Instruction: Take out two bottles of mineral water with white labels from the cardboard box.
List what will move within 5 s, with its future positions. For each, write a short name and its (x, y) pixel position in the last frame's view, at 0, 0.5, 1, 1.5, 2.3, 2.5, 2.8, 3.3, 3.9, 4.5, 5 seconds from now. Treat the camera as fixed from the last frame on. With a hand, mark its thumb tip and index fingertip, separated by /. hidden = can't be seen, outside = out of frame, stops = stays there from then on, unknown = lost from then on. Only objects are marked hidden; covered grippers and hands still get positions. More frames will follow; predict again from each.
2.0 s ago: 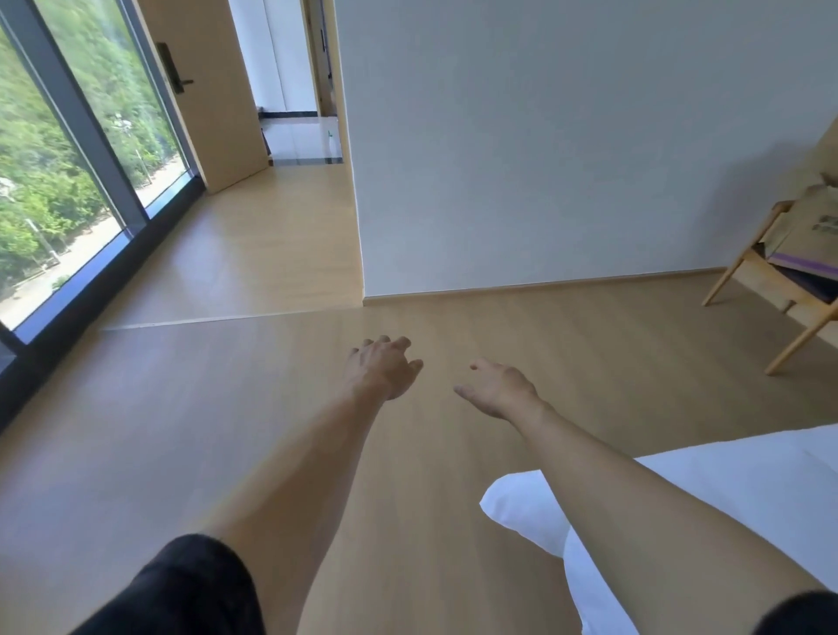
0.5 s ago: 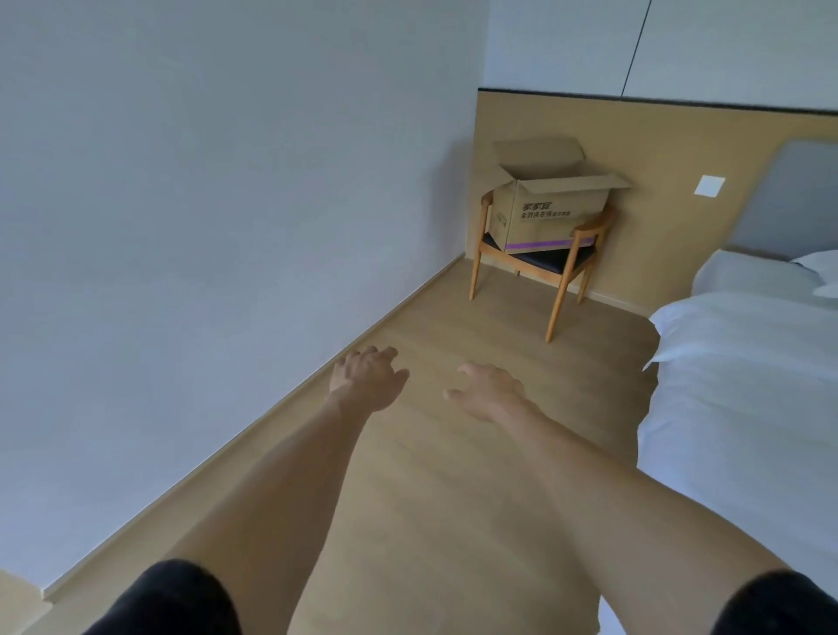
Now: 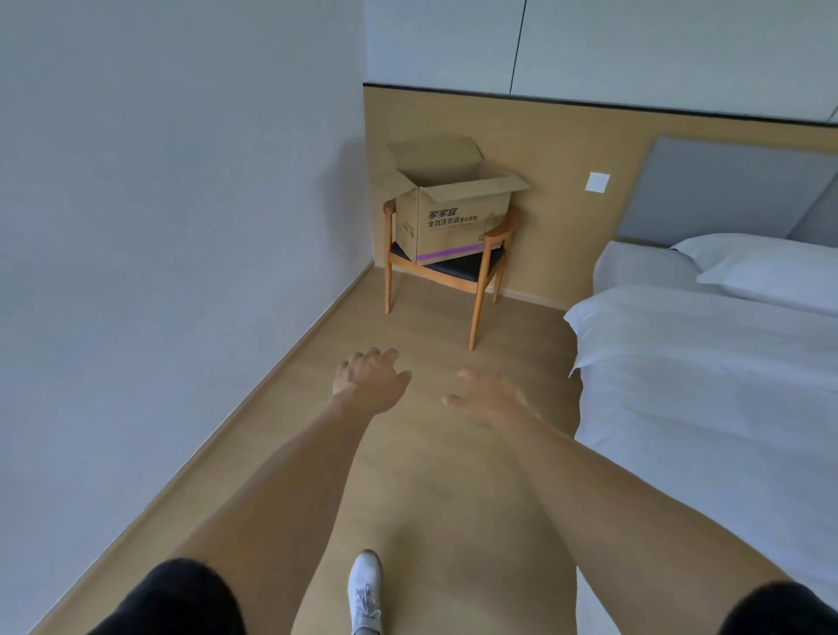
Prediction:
left hand: (406, 370)/(394, 357) (421, 259)/(417, 259) (469, 225)/(465, 226) (500, 183)/(496, 184) (473, 153)/(468, 153) (464, 158)/(458, 159) (456, 164)/(450, 165) (447, 179)/(439, 181) (440, 199)/(433, 198) (441, 213)/(436, 210) (443, 214)/(437, 213)
right hand: (445, 394)/(460, 372) (450, 274)/(467, 267) (486, 230)/(498, 229) (519, 192)/(526, 193) (495, 154)/(500, 154) (486, 155)/(490, 155) (478, 161)/(481, 161) (470, 177)/(469, 177) (471, 196)/(465, 195) (473, 208)/(466, 206) (472, 210)/(468, 207)

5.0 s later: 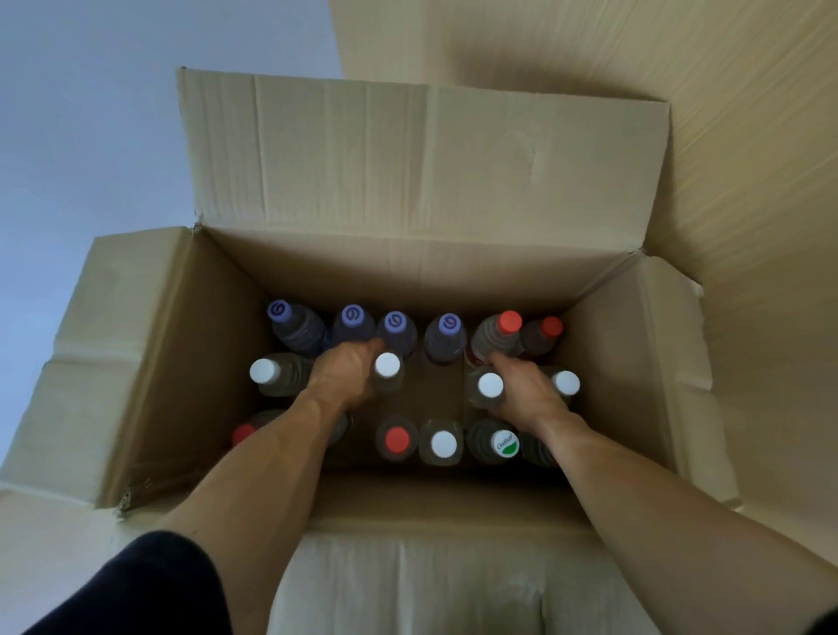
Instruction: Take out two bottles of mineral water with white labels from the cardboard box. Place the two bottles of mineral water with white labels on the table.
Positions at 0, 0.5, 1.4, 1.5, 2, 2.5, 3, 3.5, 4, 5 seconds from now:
water bottle with white and red label: (386, 373) (385, 348) (396, 307) (392, 311) (304, 360) outside outside outside hidden hidden
water bottle with white and red label: (486, 389) (493, 372) (497, 330) (501, 335) (427, 349) (100, 554) outside hidden hidden hidden
left hand: (386, 379)/(380, 355) (394, 366)/(374, 332) (416, 242)/(420, 249) (411, 236)/(419, 256) (278, 349)/(303, 325) outside unknown
right hand: (488, 400)/(489, 375) (495, 387)/(501, 343) (508, 247)/(487, 249) (512, 241)/(483, 250) (412, 212)/(376, 278) outside/(21, 475) unknown

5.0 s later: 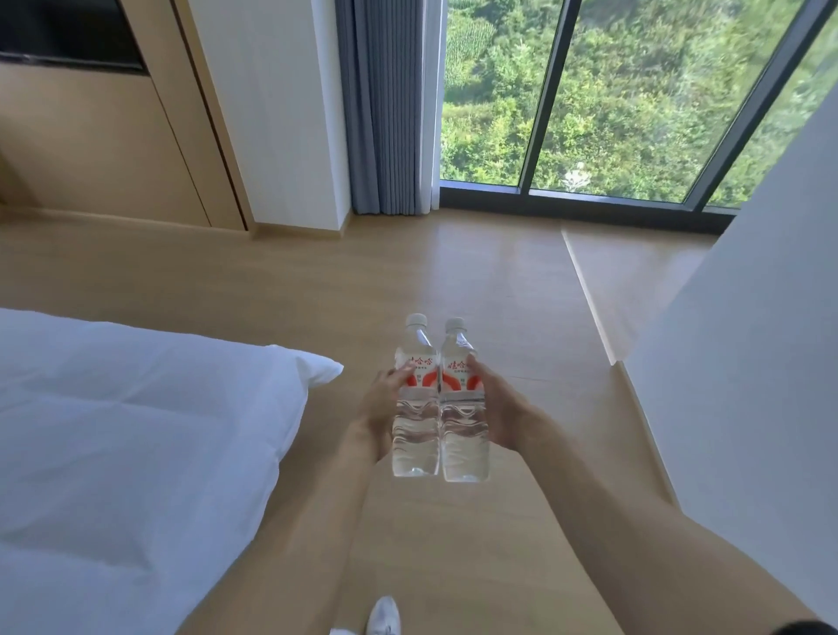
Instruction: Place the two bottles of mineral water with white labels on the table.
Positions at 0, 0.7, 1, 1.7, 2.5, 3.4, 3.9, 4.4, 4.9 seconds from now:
water bottle with white and red label: (416, 399) (387, 275) (392, 231) (348, 189) (250, 157) (148, 141) (62, 129) outside outside
water bottle with white and red label: (462, 403) (418, 275) (418, 234) (370, 199) (269, 159) (163, 135) (82, 125) (16, 124) outside
left hand: (416, 365)/(420, 377) (387, 254)/(386, 263) (389, 211)/(388, 221) (341, 174)/(349, 182) (242, 141)/(248, 152) (156, 134)/(141, 140) (72, 122)/(52, 127) (6, 123)/outside outside
right hand: (464, 357)/(435, 385) (422, 241)/(399, 265) (417, 201)/(396, 230) (365, 175)/(356, 198) (260, 136)/(257, 158) (159, 132)/(151, 136) (75, 118)/(71, 126) (8, 118)/(3, 125) outside

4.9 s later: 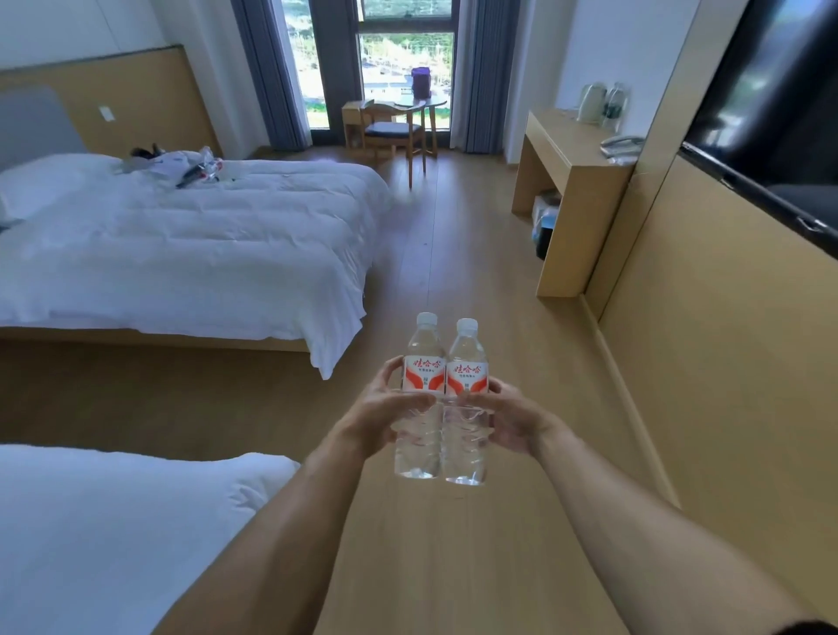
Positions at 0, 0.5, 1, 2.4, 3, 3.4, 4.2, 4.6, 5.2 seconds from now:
water bottle with white and red label: (420, 397) (418, 294) (409, 227) (448, 132) (472, 115) (488, 101) (533, 90) (557, 91) (590, 97)
water bottle with white and red label: (465, 403) (449, 302) (436, 234) (465, 137) (486, 122) (501, 105) (545, 99) (567, 103) (596, 106)
left hand: (438, 405)/(416, 360) (429, 295)/(419, 274) (417, 224)/(413, 215) (453, 129)/(451, 127) (476, 113)/(476, 112) (493, 101)/(490, 97) (535, 91)/(540, 91) (557, 93)/(567, 93) (585, 104)/(595, 101)
right hand: (455, 402)/(453, 385) (440, 297)/(444, 293) (426, 229)/(432, 229) (460, 132)/(463, 135) (482, 116)/(486, 121) (498, 100)/(500, 104) (543, 95)/(546, 99) (565, 100)/(570, 102) (590, 107)/(603, 103)

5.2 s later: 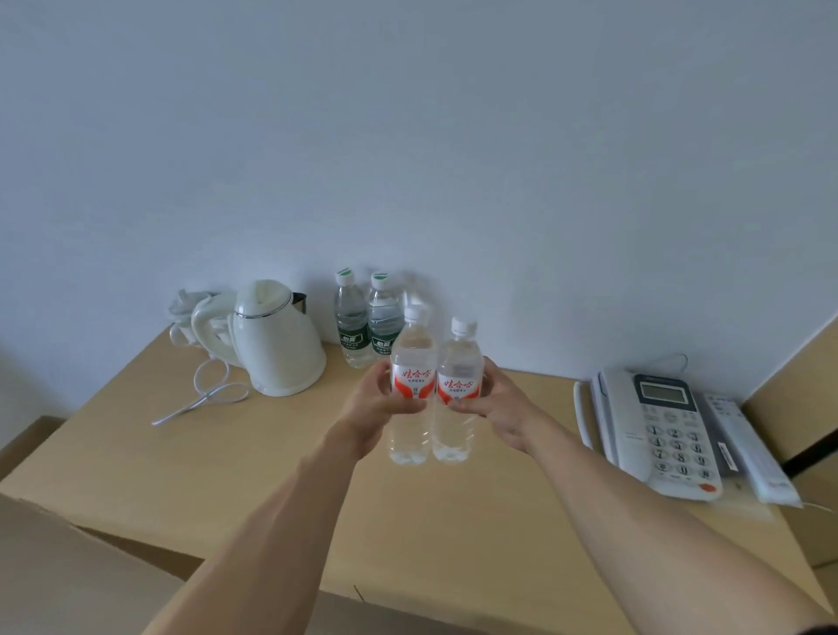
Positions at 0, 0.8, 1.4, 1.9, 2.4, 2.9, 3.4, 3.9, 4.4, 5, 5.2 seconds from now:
water bottle with white and red label: (412, 386) (416, 360) (412, 364) (413, 337) (410, 319) (397, 305) stops
water bottle with white and red label: (457, 391) (436, 346) (421, 331) (433, 337) (432, 335) (426, 314) (419, 292) (417, 291) stops
left hand: (422, 415)/(410, 372) (420, 389)/(420, 344) (424, 334)/(426, 301) (423, 311)/(426, 289) (419, 296)/(421, 278) (419, 289)/(425, 269) (395, 284)/(424, 269) (419, 280)/(424, 264) (389, 278)/(394, 257) (387, 283)/(389, 266) (380, 283)/(384, 256)
right hand: (448, 412)/(453, 368) (449, 391)/(463, 353) (439, 362)/(457, 335) (447, 371)/(463, 333) (446, 369)/(461, 332) (447, 345)/(460, 310) (451, 326)/(463, 296) (456, 326)/(464, 302) (453, 319)/(464, 295) stops

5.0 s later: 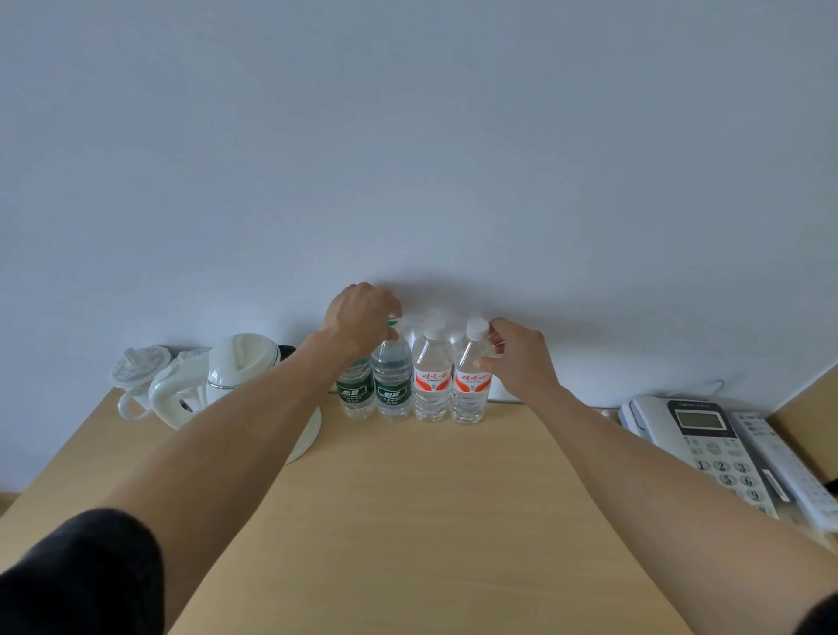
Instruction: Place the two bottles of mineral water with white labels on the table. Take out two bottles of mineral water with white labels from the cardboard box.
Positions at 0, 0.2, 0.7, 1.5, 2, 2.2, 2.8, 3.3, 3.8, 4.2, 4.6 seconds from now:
water bottle with white and red label: (473, 374) (472, 375) (470, 377) (476, 425) (476, 425) (476, 425) hidden hidden hidden hidden hidden
left hand: (396, 328)/(395, 306) (388, 329)/(388, 295) (350, 335)/(352, 316) (407, 277)/(398, 252) (575, 336)/(564, 302) (687, 380)/(671, 338) unknown
right hand: (478, 364)/(486, 339) (478, 364)/(486, 340) (477, 365)/(486, 339) (512, 328)/(522, 301) (658, 365)/(685, 340) (780, 416)/(811, 386) unknown

